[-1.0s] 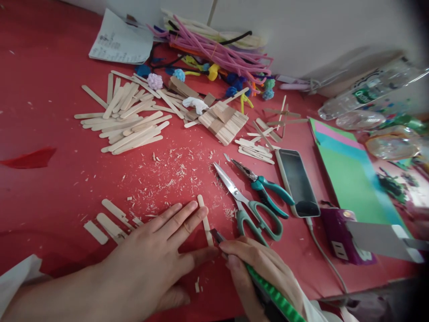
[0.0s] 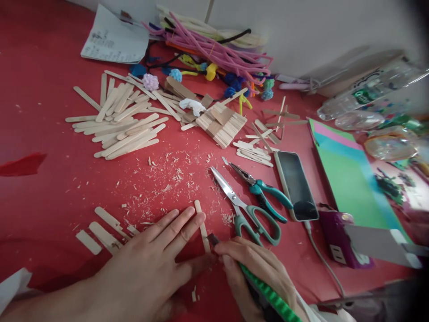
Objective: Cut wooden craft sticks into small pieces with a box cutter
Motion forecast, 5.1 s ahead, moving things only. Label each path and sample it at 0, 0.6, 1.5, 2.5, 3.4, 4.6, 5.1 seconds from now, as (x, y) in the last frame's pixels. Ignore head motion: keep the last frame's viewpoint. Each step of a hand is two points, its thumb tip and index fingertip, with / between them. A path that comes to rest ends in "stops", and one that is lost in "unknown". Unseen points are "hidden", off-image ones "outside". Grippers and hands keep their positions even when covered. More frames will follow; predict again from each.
green box cutter: (262, 290) (264, 300) (270, 304) (254, 292) (259, 302) (258, 304) (259, 305)
left hand: (198, 302)/(223, 249) (194, 305)/(219, 252) (196, 306)/(217, 254) (196, 304)/(215, 253) (197, 306)/(216, 255) (193, 304)/(214, 256) (194, 300)/(208, 257)
right hand: (232, 257)/(217, 253) (238, 271)/(223, 265) (240, 270)/(226, 265) (228, 262)/(216, 258) (231, 266)/(218, 262) (234, 272)/(218, 265) (225, 264)/(210, 263)

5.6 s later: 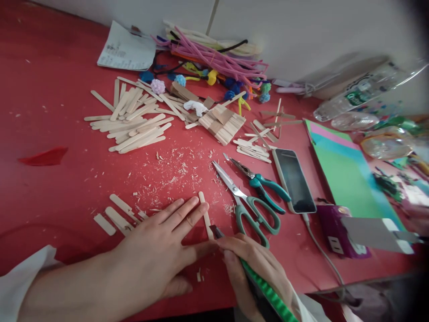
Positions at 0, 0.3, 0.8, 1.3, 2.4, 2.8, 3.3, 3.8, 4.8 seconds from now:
green box cutter: (260, 285) (254, 280) (263, 285) (257, 281) (312, 311) (309, 312) (286, 302) (268, 284) (257, 276)
left hand: (199, 285)/(216, 241) (200, 280)/(209, 242) (199, 284)/(219, 241) (197, 281)/(218, 241) (206, 259)/(208, 206) (208, 239)/(213, 202) (197, 229)/(221, 212) (195, 217)/(189, 221) (195, 213)/(188, 222)
right hand: (235, 251)/(221, 245) (230, 249)/(216, 242) (232, 252)/(219, 246) (232, 254)/(219, 248) (264, 257)/(259, 239) (256, 253)/(253, 240) (238, 252)/(236, 241) (222, 239)/(217, 229) (220, 235)/(214, 226)

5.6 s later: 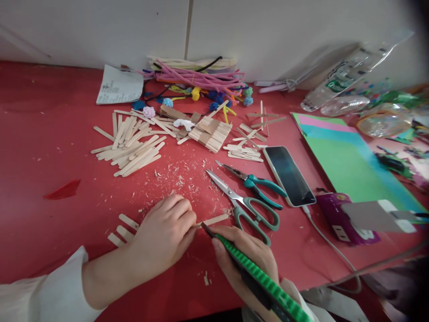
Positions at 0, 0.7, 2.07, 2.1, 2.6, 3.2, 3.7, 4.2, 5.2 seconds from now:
green box cutter: (251, 273) (235, 277) (283, 289) (286, 291) (284, 273) (208, 228) (265, 186) (260, 193) (256, 205)
wooden craft stick: (210, 222) (209, 225) (204, 226) (204, 226) (194, 189) (180, 129) (213, 193) (212, 199) (208, 233)
left hand: (196, 221)/(190, 232) (189, 221)/(188, 233) (193, 221)/(188, 232) (193, 221)/(188, 231) (186, 199)/(179, 203) (181, 135)/(180, 138) (216, 204)/(199, 203) (213, 213)/(203, 216) (220, 220)/(205, 229)
right hand: (216, 239)/(210, 231) (215, 243)/(208, 238) (238, 240)/(235, 227) (242, 240)/(242, 225) (245, 212)/(234, 202) (205, 201)/(192, 195) (228, 176)/(222, 180) (222, 184)/(217, 183) (215, 196)/(210, 193)

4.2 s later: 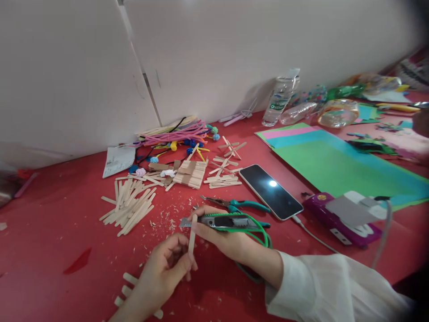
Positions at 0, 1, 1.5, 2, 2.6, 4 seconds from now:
green box cutter: (227, 223) (225, 235) (236, 234) (214, 270) (211, 252) (208, 258)
wooden craft stick: (192, 239) (192, 273) (190, 250) (179, 244) (170, 238) (176, 240)
left hand: (197, 251)/(192, 257) (202, 257)/(194, 270) (197, 251)/(195, 247) (186, 244)/(180, 247) (176, 234)/(173, 239) (179, 242)/(181, 248)
right hand: (193, 224)/(193, 223) (190, 236)/(189, 234) (200, 225)/(198, 220) (199, 266)/(182, 260) (202, 233)/(193, 210) (199, 257)/(181, 231)

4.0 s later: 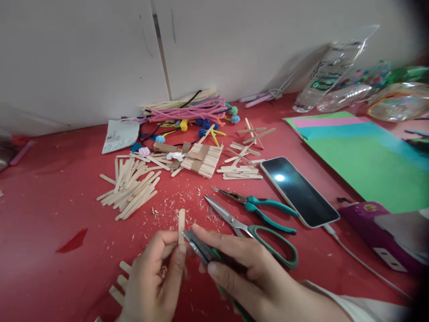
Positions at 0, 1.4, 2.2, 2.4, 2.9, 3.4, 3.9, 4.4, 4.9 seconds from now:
green box cutter: (225, 273) (225, 270) (224, 269) (231, 257) (245, 244) (244, 281) (244, 282) (245, 284) (251, 290)
wooden craft stick: (182, 240) (181, 239) (179, 239) (185, 238) (206, 264) (209, 261) stops
left hand: (185, 244)/(186, 249) (180, 245)/(185, 245) (180, 238)/(179, 248) (189, 239)/(184, 252) (199, 276)/(201, 255) outside/(211, 268) outside/(212, 264) outside/(212, 265) outside/(209, 263)
right hand: (211, 267)/(190, 230) (216, 263)/(187, 232) (210, 256)/(188, 225) (215, 241)/(202, 208) (228, 231)/(208, 203) (234, 272)/(204, 245) (247, 285)/(208, 249) (248, 288)/(207, 250) (245, 284)/(206, 247)

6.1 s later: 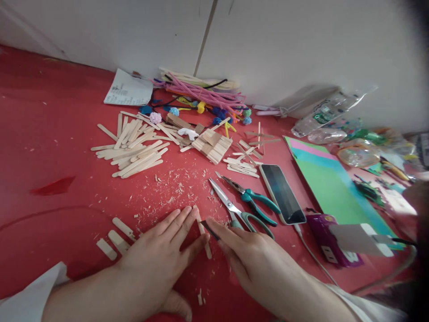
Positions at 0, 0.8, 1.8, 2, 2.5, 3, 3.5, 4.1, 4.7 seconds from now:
green box cutter: (241, 259) (243, 260) (246, 261) (246, 260) (247, 260) (244, 257) (256, 266) (251, 261) (257, 273)
left hand: (194, 321)/(203, 233) (184, 314)/(207, 237) (196, 313)/(208, 239) (197, 313)/(207, 239) (190, 310)/(207, 241) (188, 309)/(211, 241) (185, 311)/(208, 242) (189, 312)/(210, 245) (187, 310)/(210, 241)
right hand: (233, 251)/(205, 221) (239, 257)/(206, 224) (234, 252)/(206, 226) (235, 253)/(205, 229) (237, 255)/(206, 234) (236, 257)/(209, 249) (221, 236)/(204, 222) (235, 249)/(205, 224) (221, 236)/(204, 222)

